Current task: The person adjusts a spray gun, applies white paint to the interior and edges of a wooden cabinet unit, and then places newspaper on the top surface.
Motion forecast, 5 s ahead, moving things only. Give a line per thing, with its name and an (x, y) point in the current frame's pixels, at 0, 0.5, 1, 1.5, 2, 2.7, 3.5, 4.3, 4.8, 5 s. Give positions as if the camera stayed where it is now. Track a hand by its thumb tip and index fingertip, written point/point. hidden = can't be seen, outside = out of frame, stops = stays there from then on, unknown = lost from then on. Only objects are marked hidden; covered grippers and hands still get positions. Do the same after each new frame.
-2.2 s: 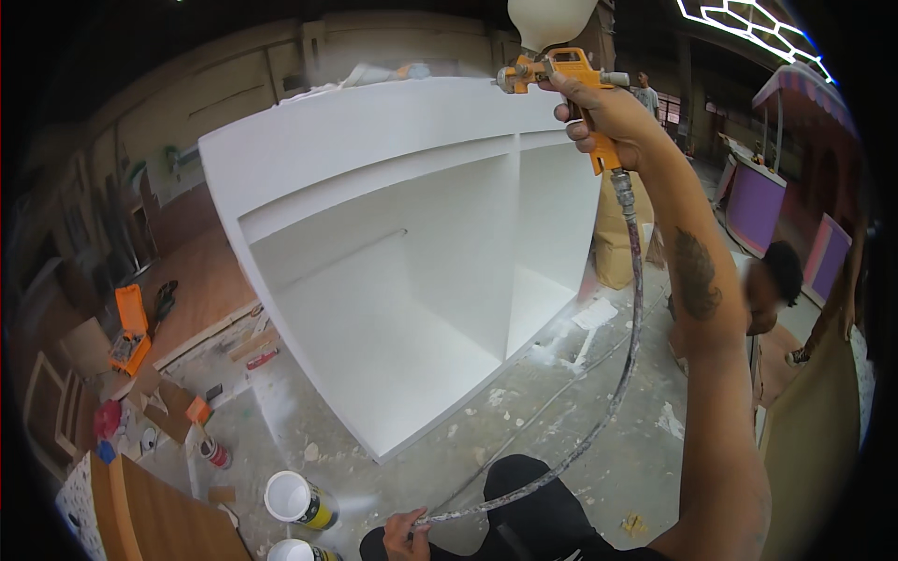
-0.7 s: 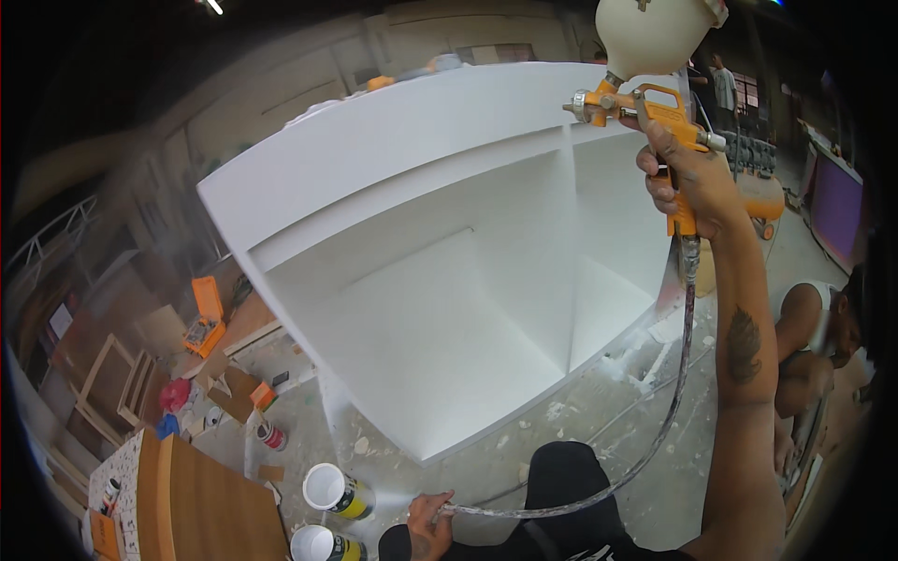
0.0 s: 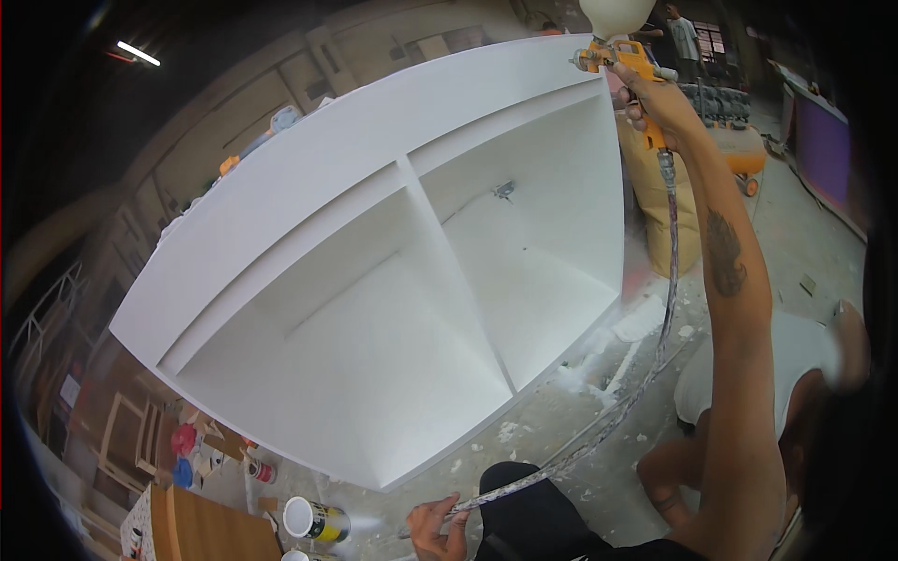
orange spray gun with white paint cup: (624, 56) (652, 44) (652, 38) (655, 41) (659, 46) (657, 49) (629, 87) (665, 81) (671, 79) (678, 91)
paint-spattered air hose: (638, 390) (642, 350) (648, 336) (646, 333) (711, 369) (632, 327) (643, 408) (621, 363) (613, 360) (626, 364)
left hand: (464, 513)/(455, 497) (508, 502)/(494, 482) (519, 501)/(501, 480) (507, 496)/(494, 473) (479, 517)/(477, 499) (478, 502)/(473, 486) (405, 526)/(396, 511) (443, 525)/(434, 513) (453, 516)/(443, 505) (444, 516)/(436, 505)
right hand: (616, 65)/(619, 81) (639, 48)/(641, 59) (640, 38)/(644, 60) (641, 43)/(646, 55) (669, 53)/(650, 61) (642, 54)/(653, 71) (630, 99)/(605, 112) (646, 88)/(648, 108) (651, 83)/(654, 102) (662, 99)/(659, 117)

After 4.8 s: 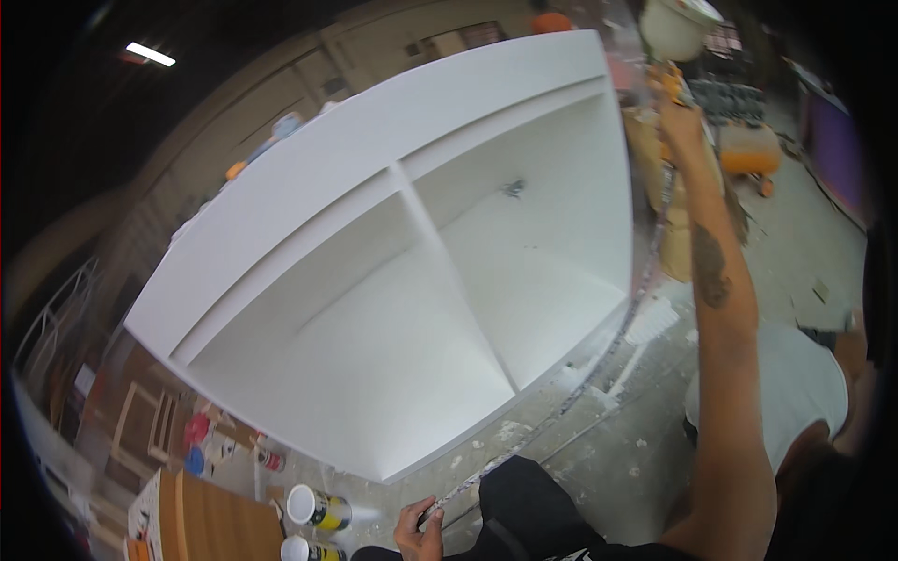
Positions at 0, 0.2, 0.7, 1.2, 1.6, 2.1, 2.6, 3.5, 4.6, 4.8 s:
orange spray gun with white paint cup: (672, 77) (679, 89) (588, 238) (425, 397) (396, 444) (400, 452) (415, 470) (412, 464) stops
paint-spattered air hose: (596, 367) (609, 373) (519, 473) (465, 522) (483, 527) (495, 516) (504, 511) (501, 496) stops
left hand: (438, 509)/(430, 498) (430, 509)/(423, 497) (377, 513)/(386, 489) (383, 439)/(392, 429) (396, 448)/(404, 443) (398, 460)/(415, 469) (428, 482)/(434, 483) (422, 477)/(434, 483) stops
right hand: (650, 81)/(655, 101) (661, 98)/(659, 117) (566, 260)/(557, 271) (420, 426)/(425, 425) (406, 473)/(413, 466) (413, 479)/(422, 477) (438, 499)/(451, 485) (441, 485)/(451, 475) (442, 489)/(457, 462) (442, 489)/(456, 464)

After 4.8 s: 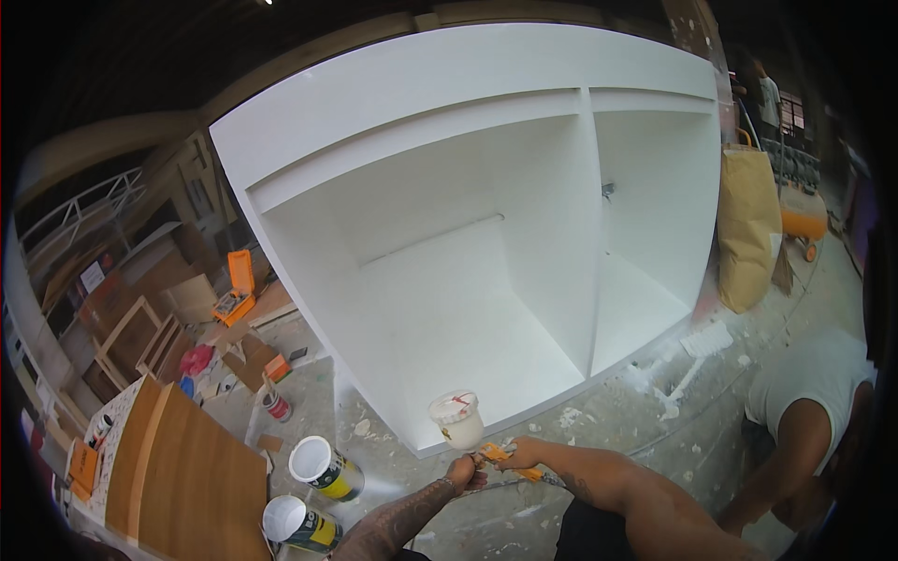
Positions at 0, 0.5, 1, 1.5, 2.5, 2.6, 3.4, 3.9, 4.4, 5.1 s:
paint-spattered air hose: (558, 484) (557, 477) (559, 475) (567, 491) (557, 493) (558, 494) (553, 495) (549, 494) (546, 493) (542, 495)
left hand: (471, 452)/(484, 462) (466, 441)/(463, 448) (491, 435)/(498, 445) (495, 443)/(498, 449) (488, 449)/(496, 453) (492, 448)/(500, 456) (492, 453)/(500, 460) stops
right hand: (495, 469)/(508, 445) (492, 454)/(503, 457) (496, 456)/(507, 455) (500, 468)/(515, 459) (493, 477)/(511, 465) stops

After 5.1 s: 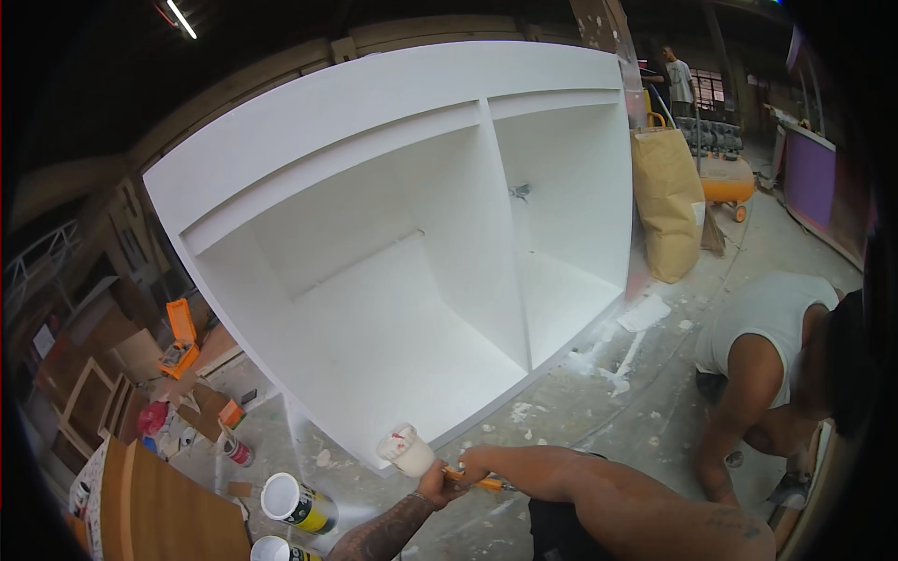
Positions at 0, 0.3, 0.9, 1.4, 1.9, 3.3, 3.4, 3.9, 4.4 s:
orange spray gun with white paint cup: (417, 460) (415, 459) (412, 460) (413, 466) (397, 470) (410, 474) stops
left hand: (446, 460)/(460, 465) (444, 460)/(458, 465) (442, 461)/(458, 466) (442, 467)/(452, 475) (425, 473)/(438, 481) (446, 482)/(453, 484) (449, 485)/(454, 484) (458, 507)/(454, 483) (458, 509)/(455, 482)
right hand: (461, 486)/(469, 466) (457, 487)/(464, 468) (459, 490)/(464, 468) (462, 442)/(457, 434) (441, 455)/(433, 452) (439, 476)/(436, 470) stops

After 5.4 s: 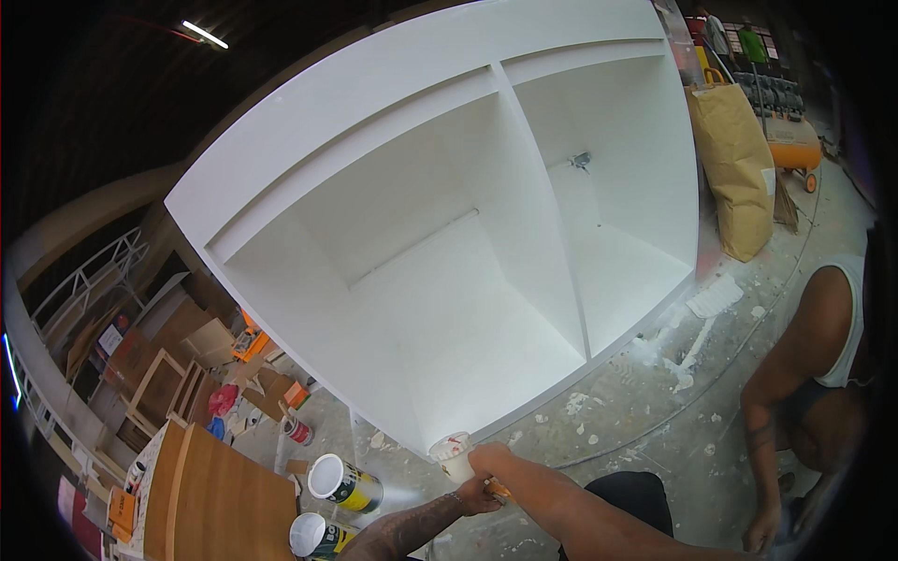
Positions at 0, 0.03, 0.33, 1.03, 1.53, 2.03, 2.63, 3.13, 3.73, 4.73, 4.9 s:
orange spray gun with white paint cup: (457, 464) (459, 464) (461, 464) (466, 463) (465, 464) (464, 467) (466, 486) outside (449, 532) (496, 352) (587, 241)
paint-spattered air hose: hidden hidden hidden hidden hidden hidden hidden (435, 499) outside outside (300, 437)
left hand: (498, 477)/(504, 478) (498, 478)/(503, 478) (502, 501)/(506, 475) (507, 503)/(509, 476) (502, 469)/(509, 480) (501, 484)/(507, 474) (511, 502)/(509, 487) outside/(467, 558) (487, 529)/(486, 528) (433, 445)/(458, 427) (367, 529)/(388, 509)
right hand: (486, 469)/(484, 462) (486, 469)/(484, 462) (489, 470)/(487, 463) (494, 469)/(492, 463) (492, 470)/(491, 464) (487, 470)/(487, 464) (495, 498)/(499, 497) outside outside (467, 443)/(507, 393) (499, 314)/(533, 314)

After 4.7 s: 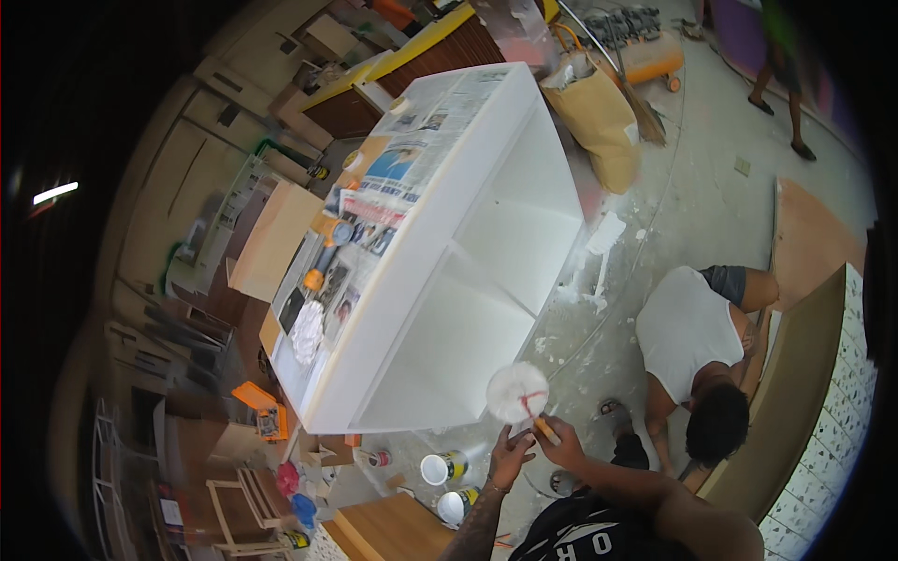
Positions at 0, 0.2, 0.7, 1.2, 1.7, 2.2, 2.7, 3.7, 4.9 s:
orange spray gun with white paint cup: (526, 404) (543, 375) (572, 306) (581, 287) (594, 273) (588, 265) (584, 241) (569, 288) (587, 207)
paint-spattered air hose: (536, 487) (506, 456) (524, 474) (543, 467) (597, 385) (595, 366) (582, 331) (573, 360) (591, 311)
left hand: (530, 435)/(524, 423) (513, 468)/(508, 459) (483, 555)/(490, 554) (496, 533)/(501, 532) (494, 509)/(499, 508) (503, 522)/(503, 526) (504, 482)/(501, 484) (508, 492)/(505, 495) (507, 497)/(507, 500)
right hand: (536, 431)/(537, 415) (532, 408)/(536, 399) (555, 335)/(550, 342) (572, 307)/(565, 314) (589, 290)/(581, 297) (585, 281)/(577, 295) (581, 249)/(572, 250) (560, 307)/(555, 306) (584, 220)/(579, 232)

